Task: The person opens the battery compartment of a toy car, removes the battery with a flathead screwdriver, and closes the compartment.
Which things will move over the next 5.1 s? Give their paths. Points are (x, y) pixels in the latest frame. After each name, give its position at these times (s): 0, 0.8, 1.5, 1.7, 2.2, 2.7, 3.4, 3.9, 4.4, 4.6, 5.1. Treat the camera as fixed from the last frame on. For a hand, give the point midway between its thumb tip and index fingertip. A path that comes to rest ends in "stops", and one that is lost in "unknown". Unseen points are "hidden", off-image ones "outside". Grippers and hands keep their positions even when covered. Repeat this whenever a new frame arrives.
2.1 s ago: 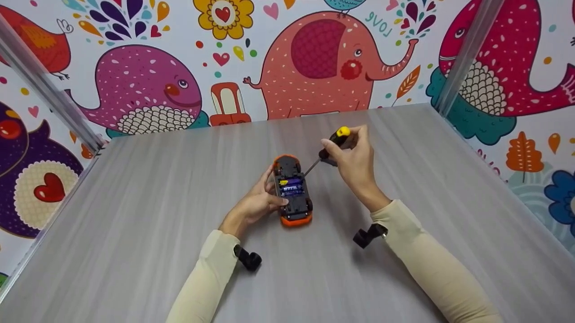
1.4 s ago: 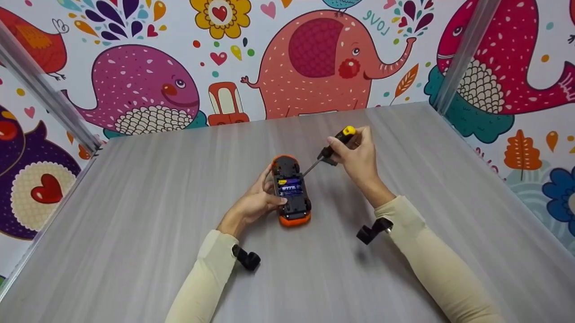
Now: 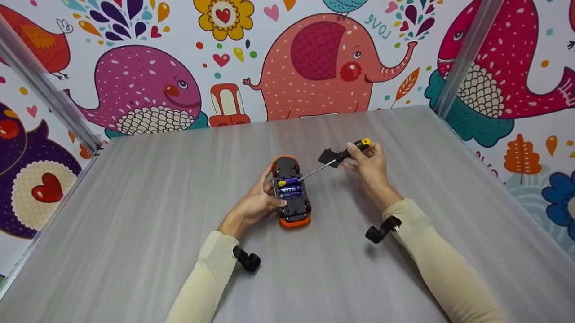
black and yellow screwdriver: (338, 159) (341, 152) (335, 154) (331, 155) (323, 160) (324, 159) (331, 157) (339, 161) stops
right hand: (354, 149) (358, 140) (345, 142) (340, 144) (328, 152) (329, 153) (339, 148) (353, 151) stops

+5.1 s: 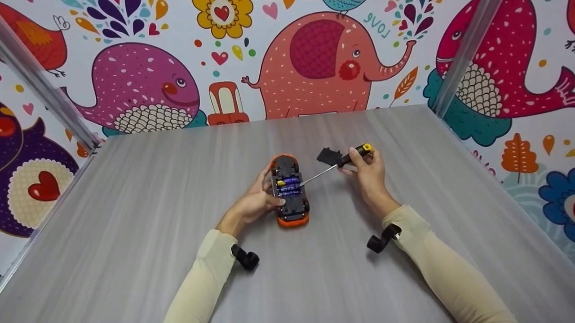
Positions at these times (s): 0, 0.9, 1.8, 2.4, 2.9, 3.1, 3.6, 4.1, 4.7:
black and yellow screwdriver: (340, 162) (340, 156) (335, 157) (332, 159) (332, 160) (329, 161) (324, 164) (331, 161) (336, 162)
right hand: (354, 153) (353, 144) (343, 147) (339, 150) (339, 151) (335, 154) (330, 158) (339, 153) (348, 153)

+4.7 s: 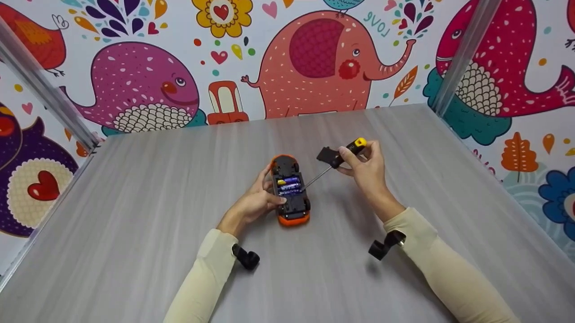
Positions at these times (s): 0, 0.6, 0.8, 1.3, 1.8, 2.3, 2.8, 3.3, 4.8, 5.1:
black and yellow screwdriver: (336, 161) (340, 163) (340, 163) (341, 164) (342, 161) (351, 154) (374, 142) (387, 138) (392, 145) (393, 149)
right hand: (348, 152) (353, 153) (354, 153) (354, 154) (356, 149) (365, 141) (389, 131) (402, 131) (406, 148) (405, 156)

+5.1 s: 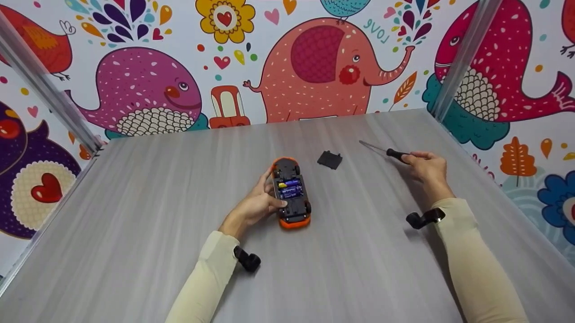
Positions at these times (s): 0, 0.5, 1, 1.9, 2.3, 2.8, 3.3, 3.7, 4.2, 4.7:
black and yellow screwdriver: (393, 153) (388, 160) stops
right hand: (404, 160) (399, 168) (394, 173) (395, 171) (387, 161) (361, 161) (341, 173) (327, 172) (303, 165) (299, 167)

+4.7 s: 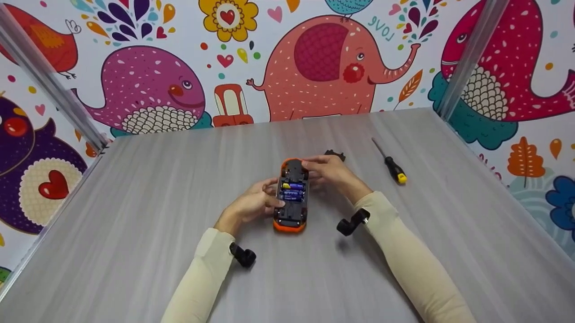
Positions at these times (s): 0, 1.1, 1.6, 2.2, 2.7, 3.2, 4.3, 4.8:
orange toy car: (292, 195) (298, 192) (305, 184) (303, 187) (302, 189) stops
purple battery: (292, 197) (297, 195) (304, 187) (301, 189) (298, 189) stops
right hand: (302, 166) (314, 167) (325, 163) (328, 171) (330, 179) (331, 184) (332, 188) (324, 180)

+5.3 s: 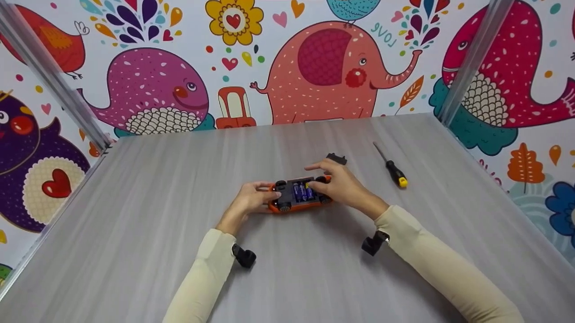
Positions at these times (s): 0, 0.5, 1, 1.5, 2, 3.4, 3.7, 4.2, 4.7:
purple battery: (297, 193) (297, 193) (298, 190) (298, 191) (298, 191) hidden hidden (301, 180) (317, 168)
right hand: (306, 182) (294, 193) (294, 197) (293, 199) (293, 197) (295, 190) (300, 189) (307, 180) (323, 168)

